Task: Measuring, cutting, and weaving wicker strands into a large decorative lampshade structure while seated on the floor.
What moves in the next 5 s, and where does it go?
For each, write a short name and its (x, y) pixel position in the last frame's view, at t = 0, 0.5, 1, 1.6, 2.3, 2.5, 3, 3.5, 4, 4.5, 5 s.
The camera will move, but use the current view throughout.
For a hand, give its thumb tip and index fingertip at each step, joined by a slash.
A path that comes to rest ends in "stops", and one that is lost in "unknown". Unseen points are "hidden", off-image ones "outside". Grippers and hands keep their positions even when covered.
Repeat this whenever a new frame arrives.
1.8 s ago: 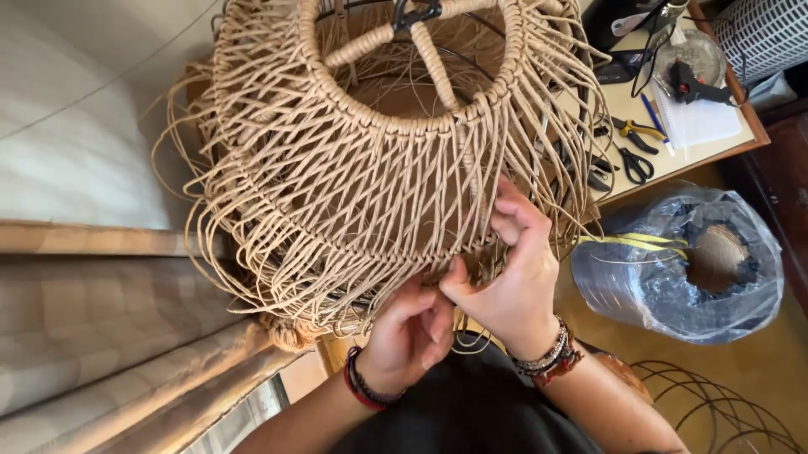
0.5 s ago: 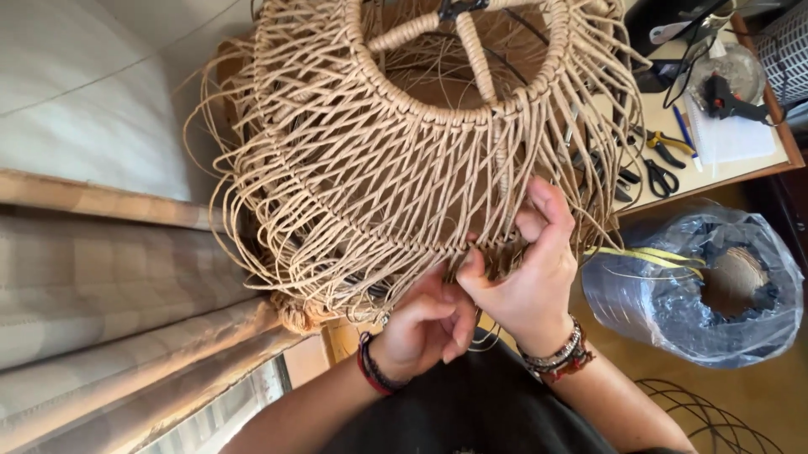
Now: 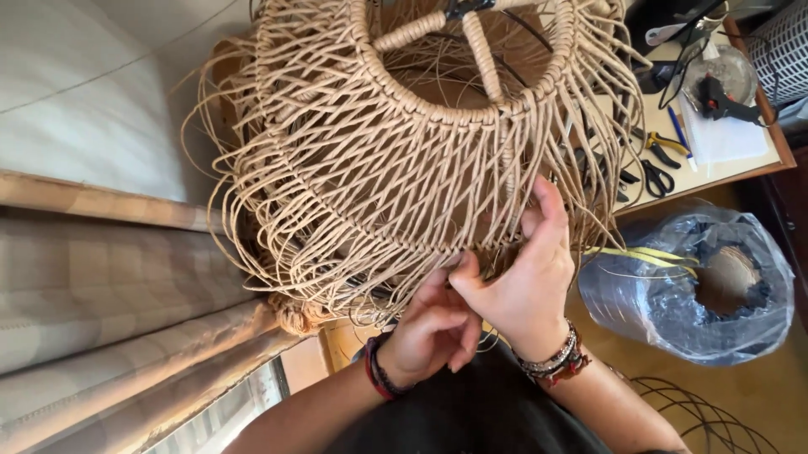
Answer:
woven wicker lampshade: (429, 145) (432, 146) (433, 148) (433, 147) (432, 148) (433, 152) (426, 149) (426, 146) (410, 146) stops
left hand: (460, 317)/(475, 256) (452, 316)/(465, 264) (438, 309)/(446, 279) (448, 332)/(471, 261) (429, 304)/(436, 255) (437, 318)/(446, 252) (430, 314)/(440, 252) (408, 314)/(415, 263) (426, 300)/(416, 250) (444, 310)/(428, 248) (441, 310)/(418, 255)
right hand: (467, 256)/(544, 182) (464, 258)/(547, 179) (450, 250)/(557, 174) (443, 261)/(565, 177) (445, 250)/(557, 178) (451, 250)/(554, 176) (430, 246)/(542, 170) (469, 264)/(562, 183) (462, 250)/(417, 237) (456, 244)/(419, 239) (451, 246)/(411, 239)

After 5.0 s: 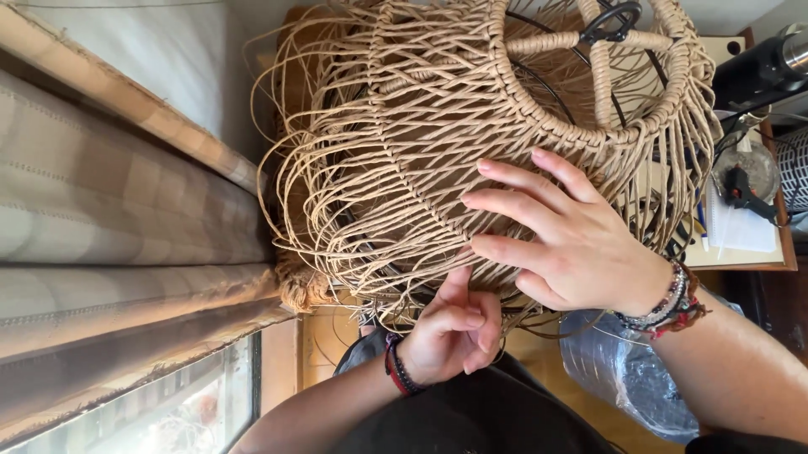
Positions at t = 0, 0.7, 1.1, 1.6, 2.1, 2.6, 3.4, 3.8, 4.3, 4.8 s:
woven wicker lampshade: (505, 158) (499, 157) (498, 156) (499, 160) (496, 153) (515, 160) (539, 162) (547, 168) (545, 165) (538, 154)
left hand: (477, 321)/(472, 262) (470, 314)/(467, 257) (471, 308)/(464, 263) (470, 296)/(462, 262) (432, 261)/(439, 230) (489, 296)/(466, 269) (521, 297)/(511, 293) (523, 329)/(505, 311) (537, 285)/(506, 275) (493, 342)/(483, 329)
right hand: (512, 260)/(479, 243) (507, 256)/(469, 242) (512, 254)/(464, 231) (511, 248)/(466, 238) (653, 229)/(637, 227) (587, 257)/(590, 242) (587, 242)/(598, 240) (583, 241)/(595, 233) (579, 247)/(594, 241) (578, 247)/(594, 236)

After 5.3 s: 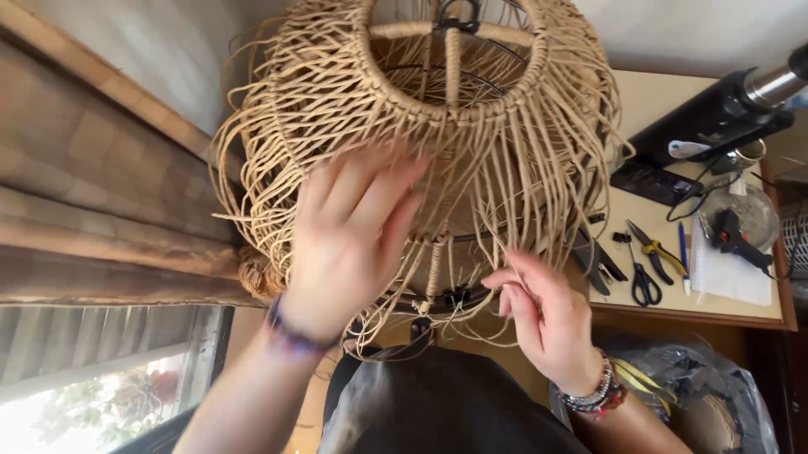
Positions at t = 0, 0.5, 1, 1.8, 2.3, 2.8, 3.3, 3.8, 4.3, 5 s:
left hand: (416, 196)/(420, 157) (474, 104)/(484, 88) (486, 118)/(465, 125) (489, 112)/(473, 120) (479, 103)/(476, 113) (490, 109)/(472, 119) (483, 101)/(465, 113) (485, 102)/(471, 108) (493, 110)/(469, 117) (482, 65)/(434, 56)
right hand: (513, 289)/(512, 248) (489, 295)/(481, 288) (471, 283)/(477, 267) (512, 279)/(514, 263) (535, 267)/(531, 265) (500, 309)/(525, 312) (504, 305)/(517, 323) (494, 294)/(504, 312) (473, 341)/(480, 310) (492, 261)/(507, 218)

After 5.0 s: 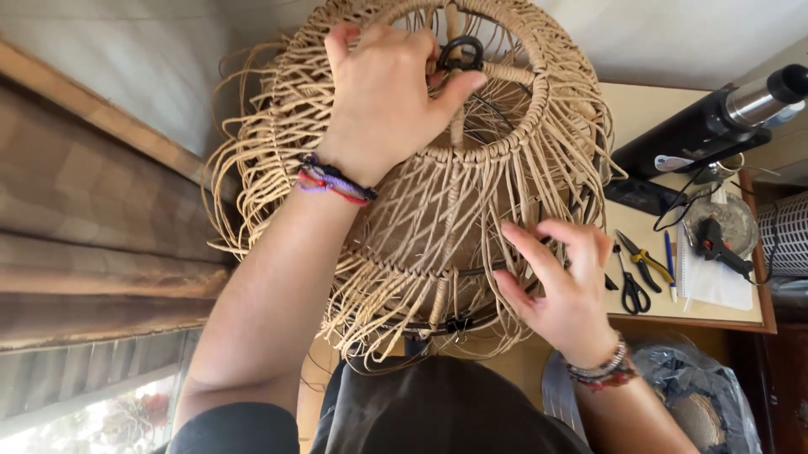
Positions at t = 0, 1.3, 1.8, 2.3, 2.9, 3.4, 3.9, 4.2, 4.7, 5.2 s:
woven wicker lampshade: (423, 164) (423, 167) (436, 181) (433, 175) (303, 129) stops
left hand: (476, 77)/(428, 68) (326, 250)/(295, 179) (262, 309)/(260, 322) (346, 257)/(334, 182) (405, 248)/(408, 160) (485, 348)/(517, 276) (556, 412)/(578, 385) (574, 398)/(588, 376) (570, 376)/(580, 372) (578, 375)/(582, 369)
right hand: (493, 268)/(506, 225) (470, 293)/(476, 263) (488, 273)/(481, 275) (481, 287)/(481, 265) (393, 271)/(459, 220) (445, 343)/(500, 302) (538, 404)/(572, 371) (567, 396)/(601, 372) (554, 416)/(579, 397) (553, 382)/(555, 368)

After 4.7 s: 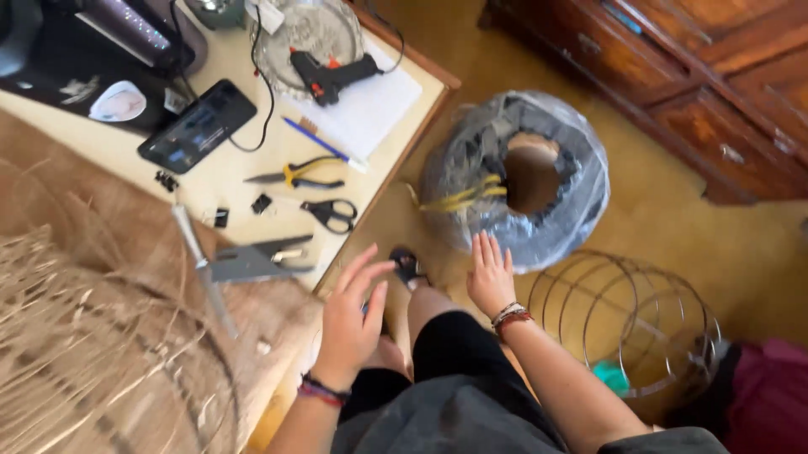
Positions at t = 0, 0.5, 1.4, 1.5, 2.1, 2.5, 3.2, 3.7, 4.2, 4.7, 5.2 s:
yellow measuring tape: (465, 198) (465, 198) (447, 191) (449, 201) (379, 339) (326, 415) outside outside outside (273, 446) outside
long single wicker strand: hidden hidden (420, 215) (419, 209) (493, 302) (456, 351) (217, 416) (283, 400) (294, 430) (310, 422) outside
left hand: (382, 287)/(394, 267) (410, 258)/(412, 243) (398, 261)/(402, 245) (393, 263)/(396, 245) (359, 344)/(350, 293) outside/(322, 424) outside outside outside outside outside
right hand: (472, 276)/(476, 235) (461, 226)/(452, 211) (447, 204)/(439, 199) (444, 209)/(432, 207) (418, 349)/(404, 363) (396, 406)/(405, 425) (222, 449)/outside (303, 420)/(305, 419) (305, 450)/outside (316, 447)/(337, 452) outside

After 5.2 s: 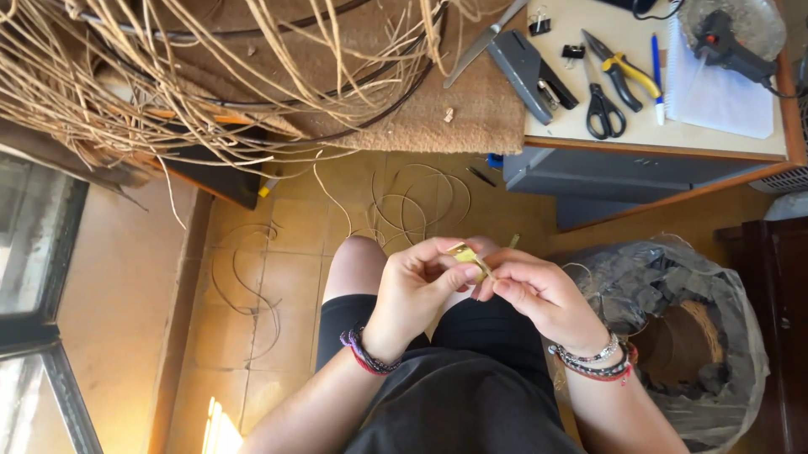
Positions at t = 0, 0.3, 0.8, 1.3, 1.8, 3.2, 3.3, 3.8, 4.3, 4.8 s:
yellow measuring tape: (467, 256) (484, 254) (444, 234) (474, 269) (474, 255) (400, 264) (396, 272) (460, 247) (494, 265) (467, 255)
long single wicker strand: (484, 269) (488, 259) (444, 237) (475, 268) (474, 251) (362, 250) (355, 252) (460, 254) (494, 257) (466, 250)
left hand: (475, 271)/(470, 247) (490, 267)/(483, 266) (358, 183)/(369, 191) (444, 254)/(455, 233) (390, 244)/(395, 249) (499, 279)/(506, 276) (494, 282)/(503, 273) (376, 246)/(382, 232) (482, 261)/(468, 262) (375, 245)/(378, 244)
right hand: (493, 282)/(478, 300) (492, 269)/(482, 290) (542, 277)/(526, 282) (505, 272)/(502, 282) (565, 264)/(549, 268) (516, 283)/(513, 288) (514, 283)/(509, 290) (556, 261)/(541, 261) (536, 259)/(526, 272) (564, 260)/(549, 263)

